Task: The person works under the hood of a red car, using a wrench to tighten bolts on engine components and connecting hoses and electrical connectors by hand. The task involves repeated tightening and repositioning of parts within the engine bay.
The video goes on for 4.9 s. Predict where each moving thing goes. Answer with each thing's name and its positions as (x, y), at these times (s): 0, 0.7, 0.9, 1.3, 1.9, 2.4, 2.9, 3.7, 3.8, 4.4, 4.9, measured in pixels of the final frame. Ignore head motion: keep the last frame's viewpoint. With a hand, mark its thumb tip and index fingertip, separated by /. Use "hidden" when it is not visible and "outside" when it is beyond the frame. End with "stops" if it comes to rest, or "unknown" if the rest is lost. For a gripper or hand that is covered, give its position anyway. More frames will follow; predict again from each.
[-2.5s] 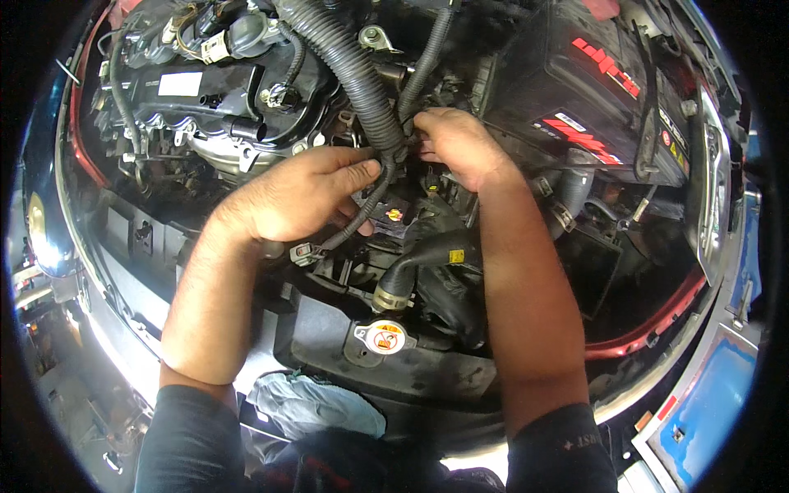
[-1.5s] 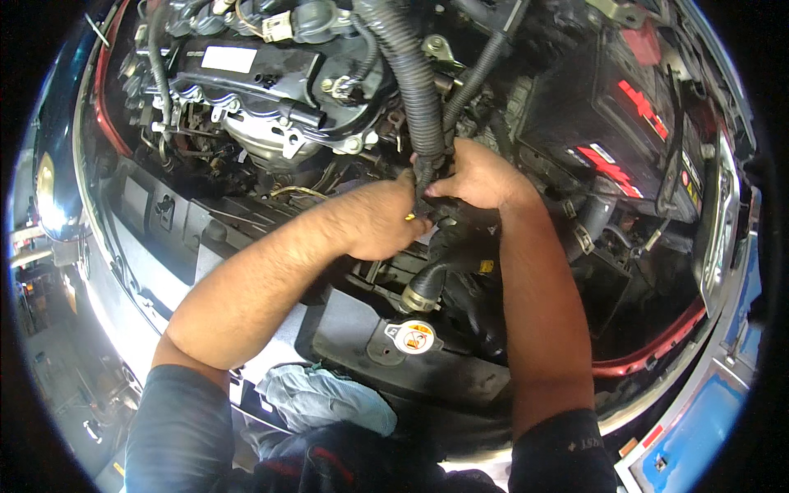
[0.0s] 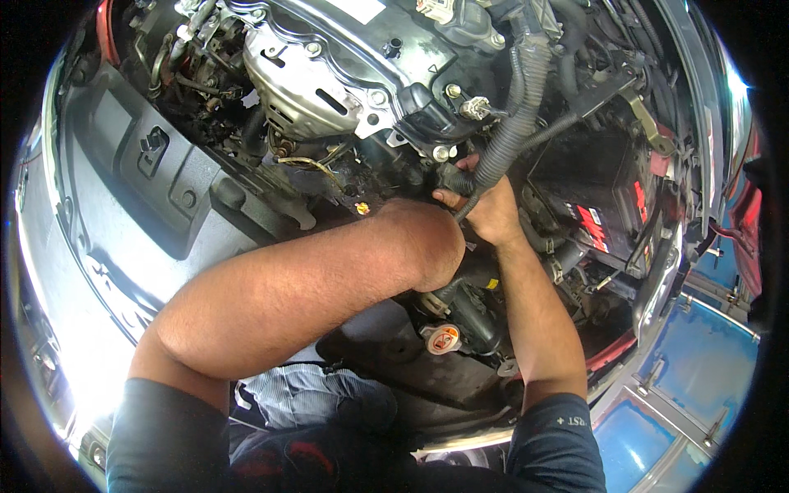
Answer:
black corrugated wiring harness: (515, 129) (502, 127) (500, 127) (493, 122) (485, 124) (488, 123) (492, 121) (495, 117) stops
left hand: (419, 265)/(423, 257) (433, 247)/(428, 238) (434, 239)/(428, 222) (474, 203)/(459, 189) (470, 201)/(453, 192) (480, 202)/(470, 184) (465, 203)/(457, 185) (438, 224)/(423, 206) (425, 232)/(415, 226) (440, 223)/(424, 212) (473, 203)/(444, 187)
right hand: (434, 199)/(459, 170) (429, 191)/(450, 171) (428, 189)/(446, 171) (445, 179)/(449, 162) (439, 190)/(442, 171) (444, 191)/(445, 170) (442, 185)/(447, 165) (440, 186)/(449, 158) (436, 184)/(446, 156) (463, 144)/(458, 138) (464, 142)/(456, 136)

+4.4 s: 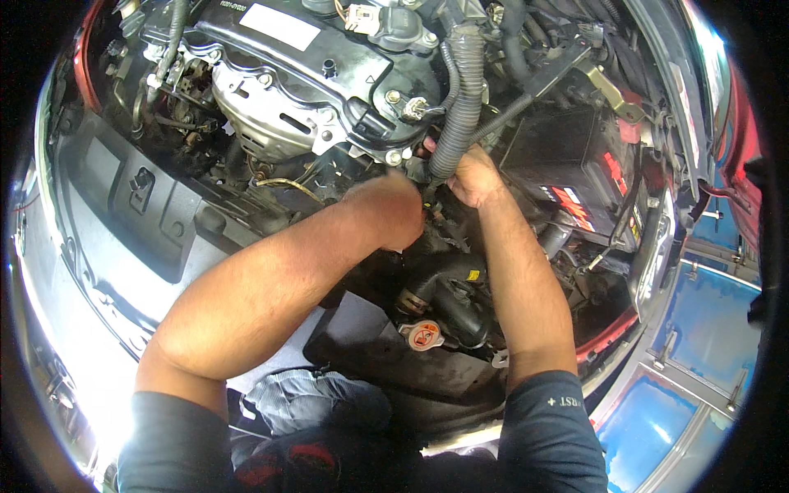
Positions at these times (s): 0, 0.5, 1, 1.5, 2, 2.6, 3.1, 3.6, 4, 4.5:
black corrugated wiring harness: (464, 111) (466, 112) (448, 108) (406, 91) (406, 95) (465, 101) stops
steel socket extension bar: hidden hidden hidden (654, 274) (645, 254) (581, 288) (548, 304) (668, 282) stops
small chrome socket: hidden hidden hidden hidden hidden (508, 282) (485, 264) (474, 230) (465, 204) (463, 207)
left hand: (415, 224)/(400, 216) (445, 200)/(416, 188) (447, 203)/(414, 198) (418, 187)/(396, 173) (424, 218)/(380, 183) (512, 297)/(499, 273) (490, 289)/(486, 269) (492, 264)/(461, 253) (464, 215)/(458, 217) (467, 215)/(462, 216)
right hand: (431, 144)/(426, 139) (432, 142)/(424, 137) (475, 185)/(467, 177) (664, 279)/(665, 273) (641, 253)/(649, 258) (584, 279)/(564, 275) (575, 328)/(572, 317) (663, 313)/(660, 307) (646, 255)/(648, 255) (682, 235)/(675, 237)

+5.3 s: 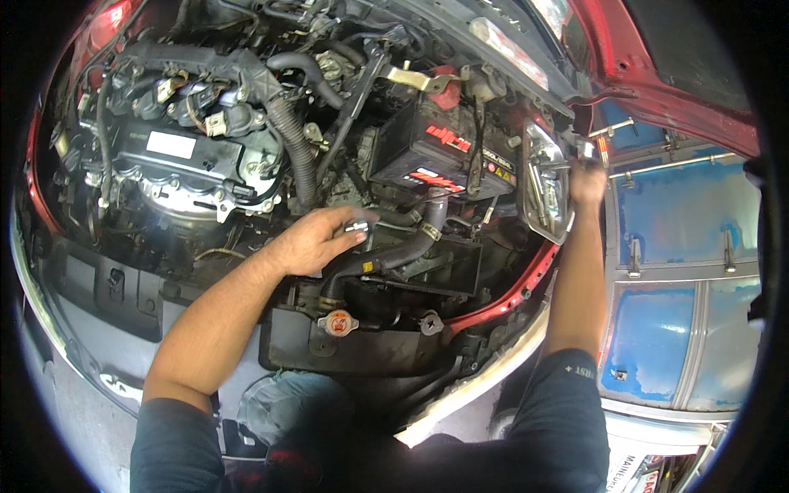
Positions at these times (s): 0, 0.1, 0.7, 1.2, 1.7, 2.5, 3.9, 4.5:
small chrome socket: (357, 227) (364, 224) (359, 208) (346, 200) (364, 202) (341, 207) (332, 188) (317, 183)
chrome ratchet wrench: (587, 158) (603, 180) (417, 207) (395, 196) (424, 250) (400, 267) (354, 230) (328, 237)
left hand: (361, 237)/(369, 220) (368, 229)/(373, 217) (358, 194)/(372, 207) (345, 184)/(359, 198) (348, 187)/(360, 193) (357, 204)/(356, 207) (354, 273)/(359, 257) (339, 280)/(354, 257)
right hand: (574, 149)/(584, 153) (584, 168)/(583, 179) (396, 199)/(404, 205) (372, 200)/(376, 199) (445, 199)/(410, 207) (415, 195)/(396, 201) (341, 181)/(338, 183) (327, 177)/(324, 178)

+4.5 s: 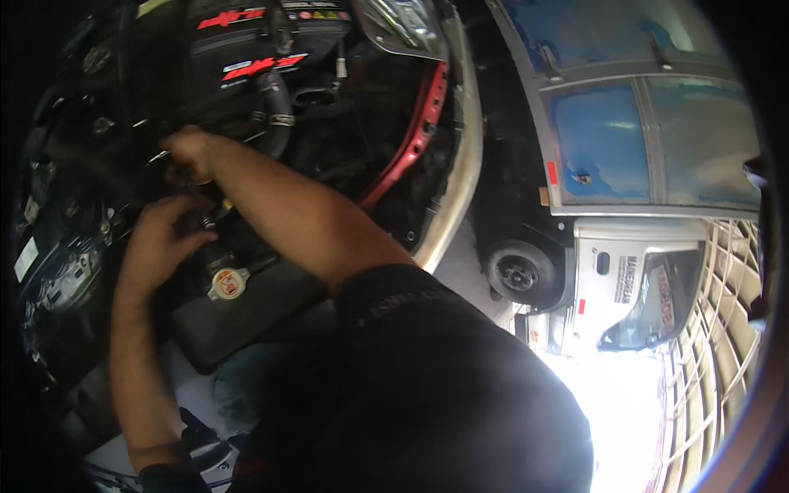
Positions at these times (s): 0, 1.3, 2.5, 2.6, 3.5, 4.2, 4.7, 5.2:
small chrome socket: (157, 158) (180, 153) (187, 162) (234, 119) hidden hidden hidden hidden
chrome ratchet wrench: (197, 197) (207, 186) (250, 194) (311, 176) (389, 18) hidden hidden hidden
left hand: (208, 240)/(206, 206) (226, 198)/(213, 193) (140, 303)/(130, 301) (136, 298)/(129, 304) (131, 292)/(128, 300) unknown
right hand: (159, 146)/(162, 148) (179, 142)/(178, 150) (219, 131)/(221, 136) (288, 91)/(283, 92) outside (311, 312)/(300, 290) (310, 309)/(311, 283) (313, 300)/(316, 276)

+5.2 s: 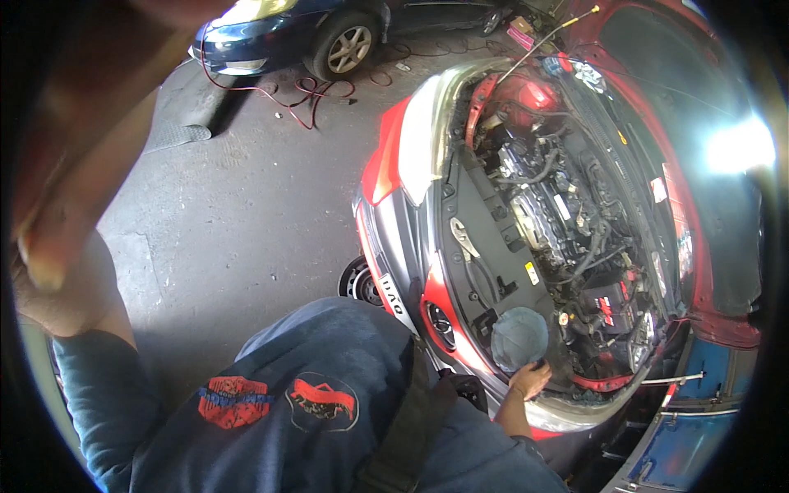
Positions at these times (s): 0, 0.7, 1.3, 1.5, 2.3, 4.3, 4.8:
left hand: (144, 38)/(169, 41) (383, 351)/(420, 327) (254, 216)/(269, 195) (258, 221)/(273, 204) (319, 311)/(314, 305) unknown
right hand: (536, 365)/(547, 363) (438, 401)/(425, 406) (300, 280)/(265, 283) (239, 292)/(225, 268) (433, 419)/(413, 397) (560, 457)/(549, 455) (577, 435)/(541, 445)

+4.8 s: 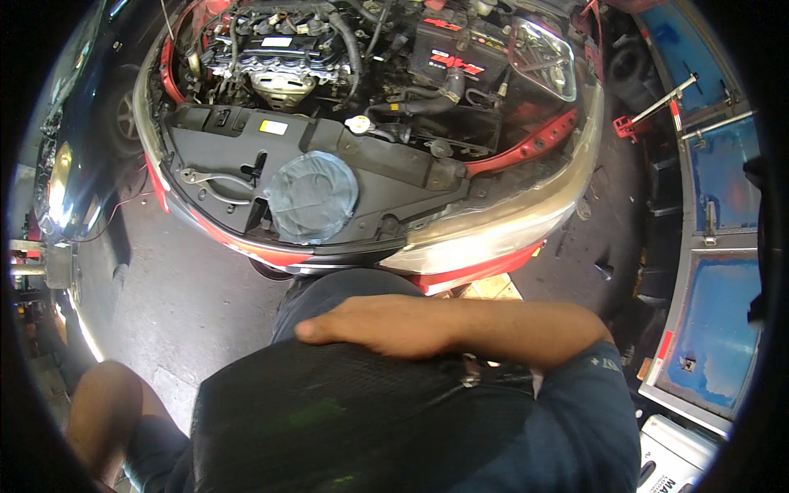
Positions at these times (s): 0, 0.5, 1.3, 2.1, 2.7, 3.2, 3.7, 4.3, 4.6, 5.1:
right hand: (300, 329)/(311, 351) (310, 330)/(348, 339) (290, 365)/(310, 352) (378, 460)/(374, 449) (402, 194)/(402, 185) (453, 142)/(445, 133) (456, 160)/(440, 146) (443, 116)/(436, 106) (375, 80)/(370, 83) (361, 77)/(352, 74)

